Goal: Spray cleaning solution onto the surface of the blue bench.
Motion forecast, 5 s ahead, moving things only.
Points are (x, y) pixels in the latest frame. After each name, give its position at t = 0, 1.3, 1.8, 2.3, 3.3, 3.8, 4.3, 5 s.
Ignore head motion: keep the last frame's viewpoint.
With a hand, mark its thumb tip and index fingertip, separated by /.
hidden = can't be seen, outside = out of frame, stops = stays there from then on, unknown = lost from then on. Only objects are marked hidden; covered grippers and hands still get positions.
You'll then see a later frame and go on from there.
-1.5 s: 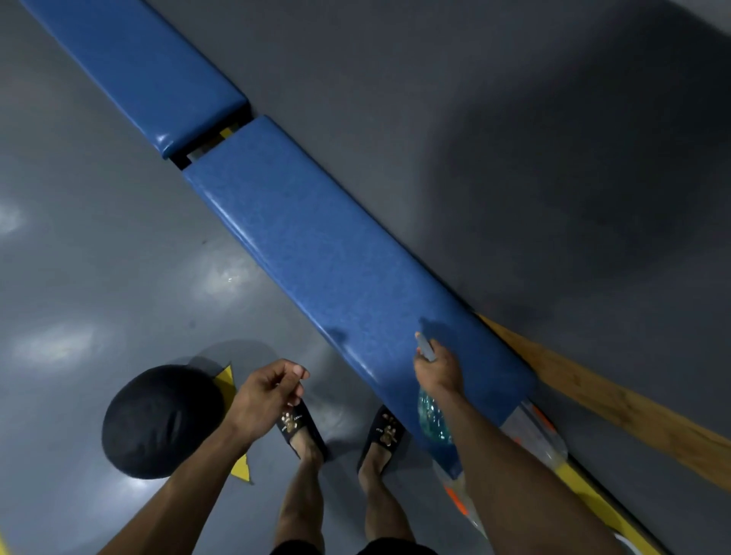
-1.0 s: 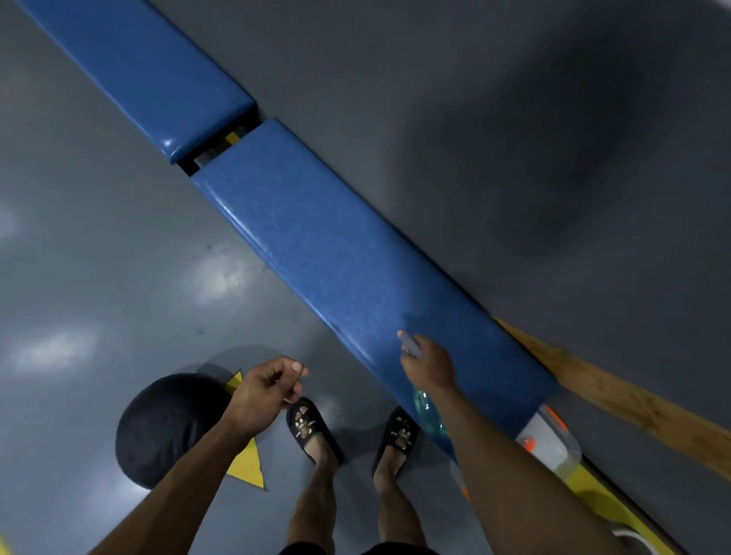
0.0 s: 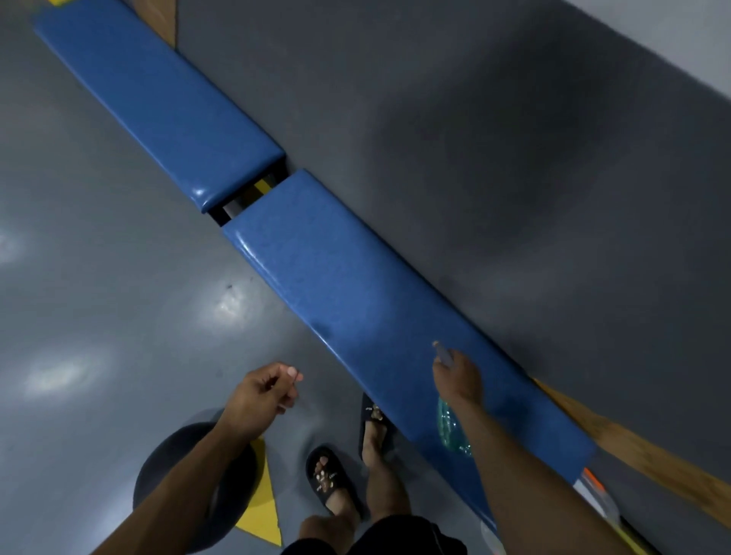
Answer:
teal spray bottle: (449, 420) (373, 373) (367, 314) (291, 323) (296, 248) (251, 233) (244, 213) (178, 189)
left hand: (290, 371)/(300, 383) (265, 298)/(275, 310) (194, 269)/(203, 281) (165, 239)/(175, 254) (178, 177)/(188, 189) (131, 171)/(138, 179) (92, 150)/(102, 164) (49, 127)/(59, 138)
right hand: (442, 363)/(439, 367) (343, 325)/(344, 326) (364, 263)/(363, 262) (275, 279)/(278, 281) (281, 216)/(284, 217) (247, 200)/(248, 201) (246, 174)/(248, 176) (175, 157)/(179, 160)

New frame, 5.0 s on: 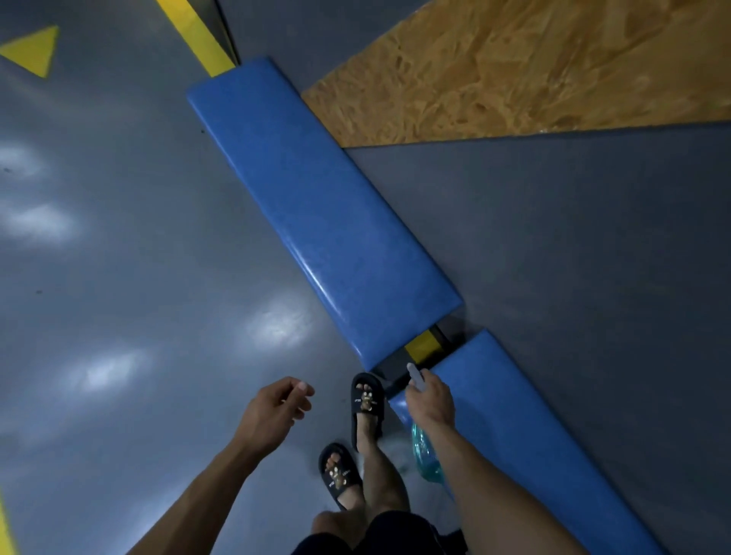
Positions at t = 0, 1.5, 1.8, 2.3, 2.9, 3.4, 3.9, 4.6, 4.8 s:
teal spray bottle: (424, 449) (413, 331) (370, 332) (327, 319) (352, 276) (332, 265) (364, 227) (310, 203) (317, 198)
left hand: (303, 383)/(312, 398) (255, 269)/(263, 275) (230, 251)/(238, 257) (212, 232)/(220, 240) (233, 196)/(241, 204) (229, 177)/(238, 188) (237, 176)/(246, 185) (188, 151)/(196, 154) (178, 142)/(185, 149)
right hand: (413, 389)/(413, 388) (418, 282)/(422, 280) (370, 283)/(371, 281) (329, 273)/(333, 272) (351, 235)/(353, 236) (331, 227)/(333, 227) (362, 190)/(362, 193) (315, 169)/(317, 171) (327, 155)/(329, 154)

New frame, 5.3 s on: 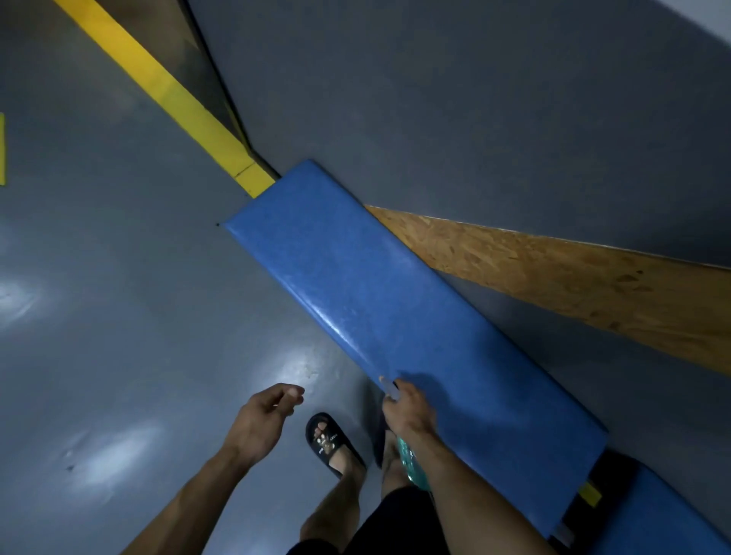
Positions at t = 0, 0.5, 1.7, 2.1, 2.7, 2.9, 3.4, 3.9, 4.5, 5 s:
teal spray bottle: (410, 460) (441, 369) (420, 304) (349, 340) (348, 283) (311, 290) (278, 290) (322, 228) (272, 247) (308, 193)
left hand: (294, 389)/(305, 395) (284, 357)/(295, 364) (274, 279)/(284, 287) (242, 263)/(248, 276) (176, 241)/(188, 247) (170, 231)/(181, 238) (161, 217)/(171, 224) (174, 205)/(189, 202) (161, 201)/(174, 191) (170, 198)/(184, 198)
right hand: (389, 396)/(391, 394) (435, 313)/(433, 315) (408, 258)/(406, 263) (327, 295)/(329, 294) (355, 227)/(358, 233) (309, 242)/(307, 244) (276, 243)/(277, 248) (326, 181)/(323, 191) (261, 206)/(265, 211) (302, 156)/(300, 160)

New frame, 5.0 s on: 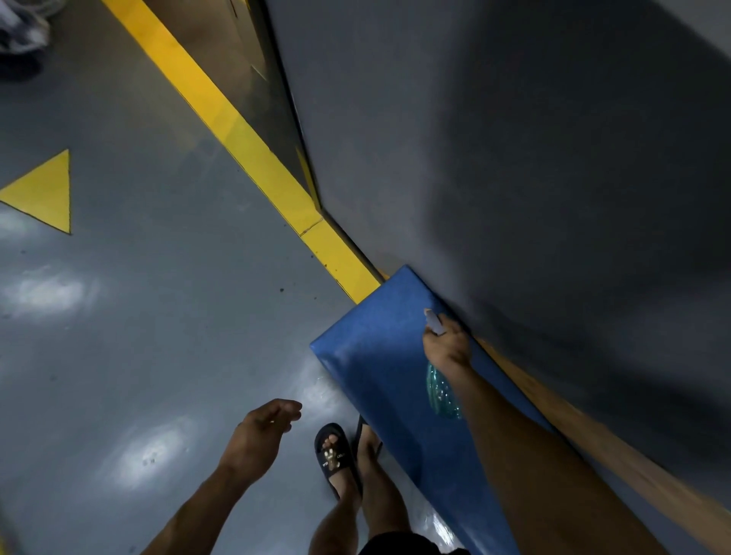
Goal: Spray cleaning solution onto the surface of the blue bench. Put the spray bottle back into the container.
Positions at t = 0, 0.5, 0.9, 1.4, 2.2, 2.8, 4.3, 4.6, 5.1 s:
teal spray bottle: (441, 387) (420, 377) (386, 456) outside hidden hidden hidden hidden outside
left hand: (285, 410)/(302, 411) (272, 422)/(286, 425) (264, 449)/(279, 453) outside unknown
right hand: (431, 329)/(429, 334) (414, 315)/(415, 321) (355, 398)/(354, 384) (403, 543)/(406, 527) unknown

